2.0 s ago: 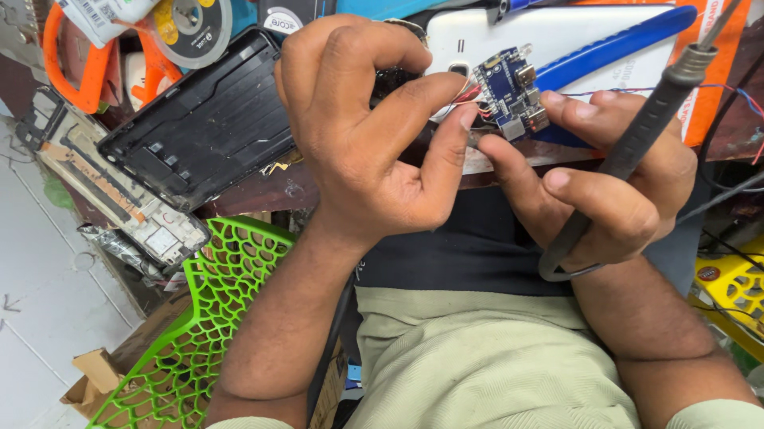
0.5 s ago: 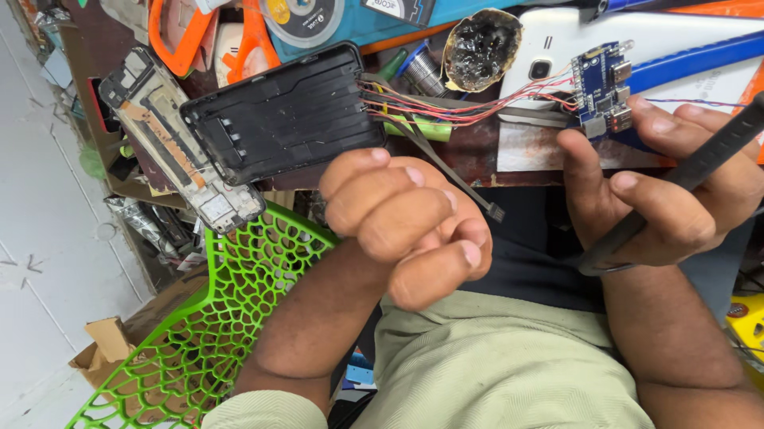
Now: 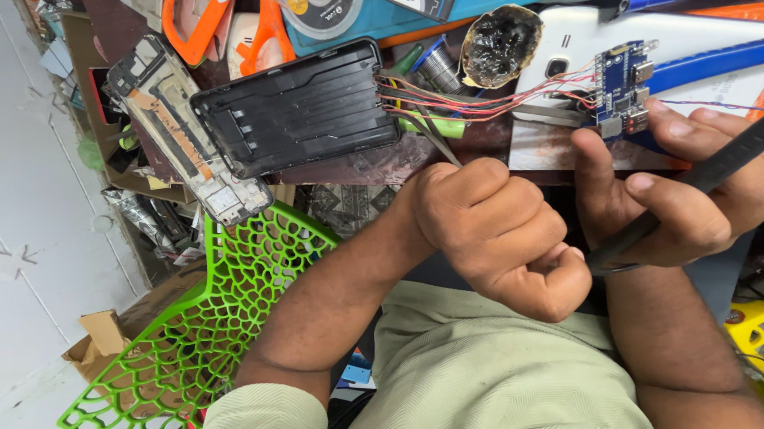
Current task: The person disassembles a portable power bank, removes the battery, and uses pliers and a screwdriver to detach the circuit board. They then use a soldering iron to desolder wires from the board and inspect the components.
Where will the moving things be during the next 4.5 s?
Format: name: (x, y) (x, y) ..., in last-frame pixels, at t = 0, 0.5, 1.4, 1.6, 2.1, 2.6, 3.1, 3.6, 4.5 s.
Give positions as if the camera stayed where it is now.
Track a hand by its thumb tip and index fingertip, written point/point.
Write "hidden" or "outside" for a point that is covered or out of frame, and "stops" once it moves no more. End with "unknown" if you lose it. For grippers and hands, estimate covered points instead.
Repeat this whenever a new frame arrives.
soldering iron: (698, 181) (701, 180) (720, 177) (716, 177) (709, 174) (706, 179) (723, 175) (669, 210) (657, 236)
blue circuit board: (622, 91) (622, 90) (611, 100) (610, 100) (604, 103) (608, 108) (605, 110) (600, 110) (598, 107)
bundle of thin red and white wires: (489, 105) (489, 105) (569, 106) (569, 105) (566, 109) (564, 106) stops
left hand: (540, 205)/(572, 245) (545, 206)/(566, 244) (543, 113)/(547, 72) (543, 115)/(548, 82) (545, 120)/(542, 86) (546, 102)/(543, 89) (542, 97)/(540, 88) (540, 100)/(539, 88) (530, 97)/(531, 92)
right hand: (583, 142)/(654, 179) (581, 140)/(654, 182) (576, 145)/(650, 191) (575, 146)/(648, 192) (572, 152)/(644, 194) (616, 192)/(666, 193) (684, 213)/outside (637, 201)/(709, 194) (624, 207)/(696, 208)

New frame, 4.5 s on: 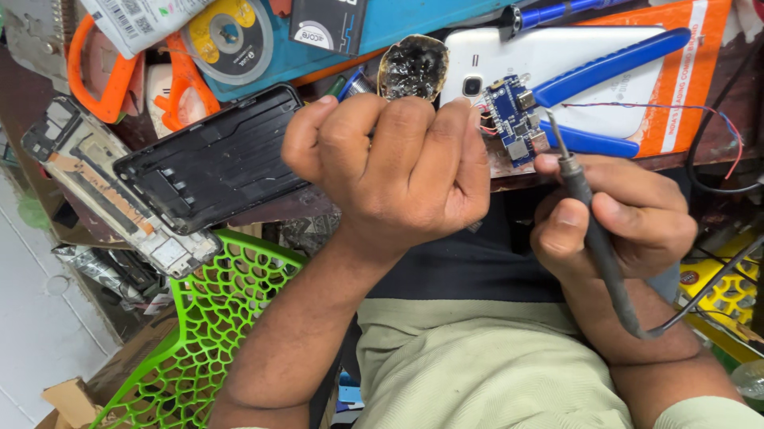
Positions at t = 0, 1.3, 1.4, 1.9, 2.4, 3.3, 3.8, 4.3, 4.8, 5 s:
soldering iron: (591, 226) (588, 211) (587, 209) (585, 212) (583, 214) (577, 219) (576, 220) (578, 221) (599, 217) (623, 216)
left hand: (455, 115)/(454, 110) (457, 122)/(457, 110) (458, 127)/(458, 109) (457, 119)/(452, 110) (462, 127)/(456, 112) (469, 117)/(456, 103) (467, 130)/(452, 110) (475, 129)/(453, 109) stops
right hand: (559, 203)/(618, 196) (541, 166)/(581, 165) (542, 166)/(582, 165) (535, 165)/(575, 166) (537, 168)/(579, 168) (524, 171)/(567, 169) (523, 172)/(565, 172) (524, 172)/(566, 171) (556, 177)/(609, 173) (584, 184)/(639, 177)

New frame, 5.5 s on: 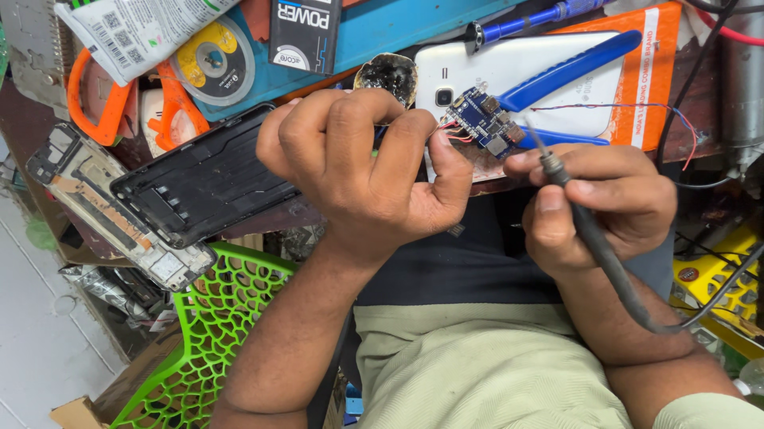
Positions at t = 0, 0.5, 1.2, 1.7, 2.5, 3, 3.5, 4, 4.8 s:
soldering iron: (586, 224) (570, 212) (571, 232) (571, 231) (552, 219) (544, 221) (563, 227) (545, 220) (540, 214)
left hand: (442, 134)/(423, 119) (437, 135)/(425, 119) (431, 140)/(422, 121) (432, 141)/(423, 122) (432, 140)/(421, 122) (436, 140)/(427, 126) (436, 138)/(425, 128) (436, 141)/(428, 129) (440, 146)/(436, 133)
right hand: (544, 187)/(585, 179) (527, 169)/(561, 161) (526, 195)/(563, 183) (522, 185)/(563, 186) (501, 176)/(538, 171) (488, 177)/(528, 173) (509, 185)/(546, 177) (486, 177)/(523, 170) (479, 172)/(510, 164)

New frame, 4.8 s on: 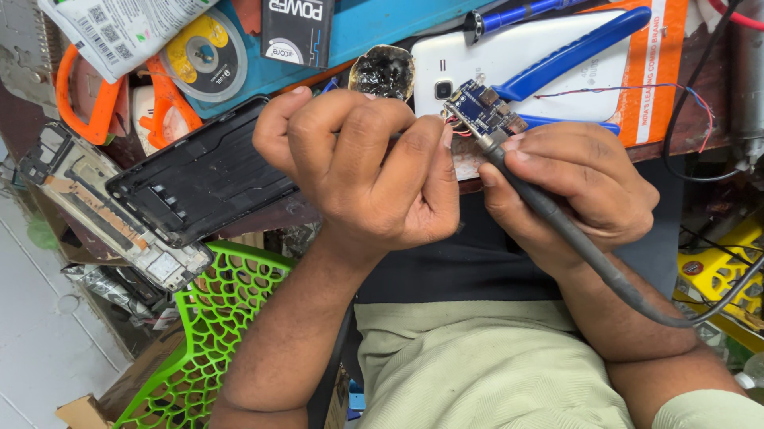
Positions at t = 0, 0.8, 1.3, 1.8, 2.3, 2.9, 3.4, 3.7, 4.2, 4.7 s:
soldering iron: (543, 207) (545, 210) (549, 217) (548, 213) (554, 217) (559, 221) (558, 219) (562, 225) (570, 226) (568, 230)
bundle of thin red and white wires: (457, 126) (454, 129) (453, 130) (449, 131) (440, 129) (430, 142) (439, 134) (434, 132) (443, 128) (403, 85)
left hand: (439, 138)/(435, 125) (432, 139)/(424, 129) (433, 143)/(424, 131) (442, 141)/(424, 135) (449, 144)/(428, 135) (451, 141)/(432, 132) (446, 170)/(435, 150) (454, 172)/(423, 132) (430, 152)/(435, 138) (441, 180)/(446, 143)
right hand: (480, 164)/(512, 156) (483, 166)/(514, 160) (487, 170)/(522, 168) (487, 169)/(520, 165) (491, 173)/(524, 171) (489, 174)/(526, 172) (492, 172)/(529, 173) (495, 174)/(533, 176) (502, 173)/(540, 178) (499, 175)/(540, 184)

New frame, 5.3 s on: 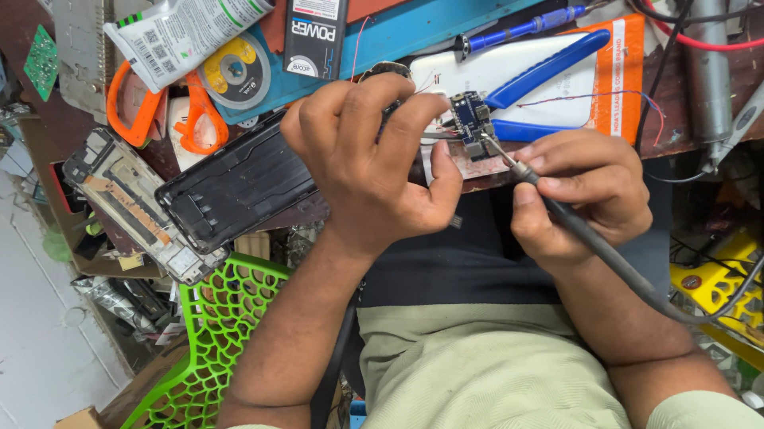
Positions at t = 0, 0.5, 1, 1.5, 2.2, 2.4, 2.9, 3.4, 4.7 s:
soldering iron: (575, 225) (548, 222) (556, 223) (674, 229) outside outside outside outside (699, 306)
blue circuit board: (473, 124) (472, 121) (473, 124) (490, 147) (713, 373) outside outside outside (532, 315)
bundle of thin red and white wires: (434, 131) (447, 139) (420, 76) (357, 82) stops
left hand: (443, 141)/(437, 103) (439, 139)/(432, 120) (439, 162)/(424, 143) (503, 185)/(484, 139) (688, 353)/(760, 420) outside outside outside (492, 341)/(475, 345)
right hand: (511, 181)/(544, 181) (488, 168)/(526, 179) (498, 174)/(533, 180) (629, 176)/(662, 178) outside outside outside/(675, 419) (586, 424)/outside (566, 320)/(656, 306)

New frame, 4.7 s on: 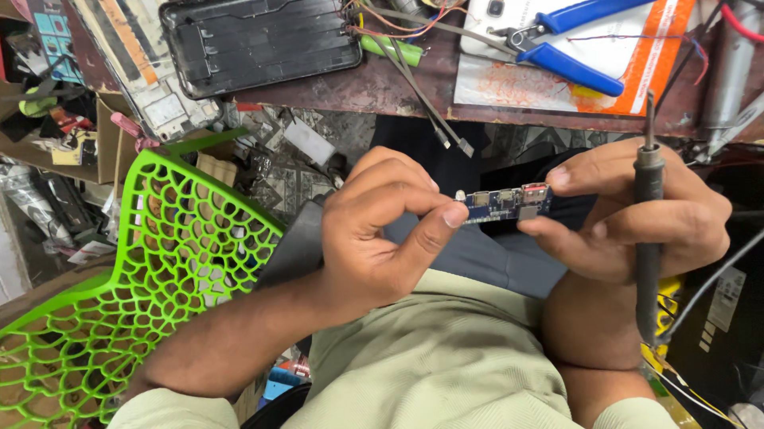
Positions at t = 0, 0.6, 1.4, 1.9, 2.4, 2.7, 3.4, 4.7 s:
soldering iron: (648, 214) (663, 212) (662, 187) (659, 189) (649, 196) (637, 198) (639, 200) (672, 211)
blue circuit board: (503, 204) (505, 220) (508, 217) (510, 214) (502, 220) (493, 220) (497, 219) (496, 193)
left hand: (463, 210)/(445, 215) (448, 212)/(440, 225) (454, 224)/(447, 214) (455, 220)/(449, 216) (452, 230)/(448, 221) (445, 227)/(437, 224) (449, 229)/(437, 231) (459, 213)/(455, 203)
right hand: (527, 229)/(612, 213) (527, 252)/(617, 216) (536, 250)/(618, 203) (541, 245)/(628, 210) (533, 250)/(620, 213) (523, 248)/(610, 207) (526, 249)/(613, 200) (583, 222)/(634, 202)

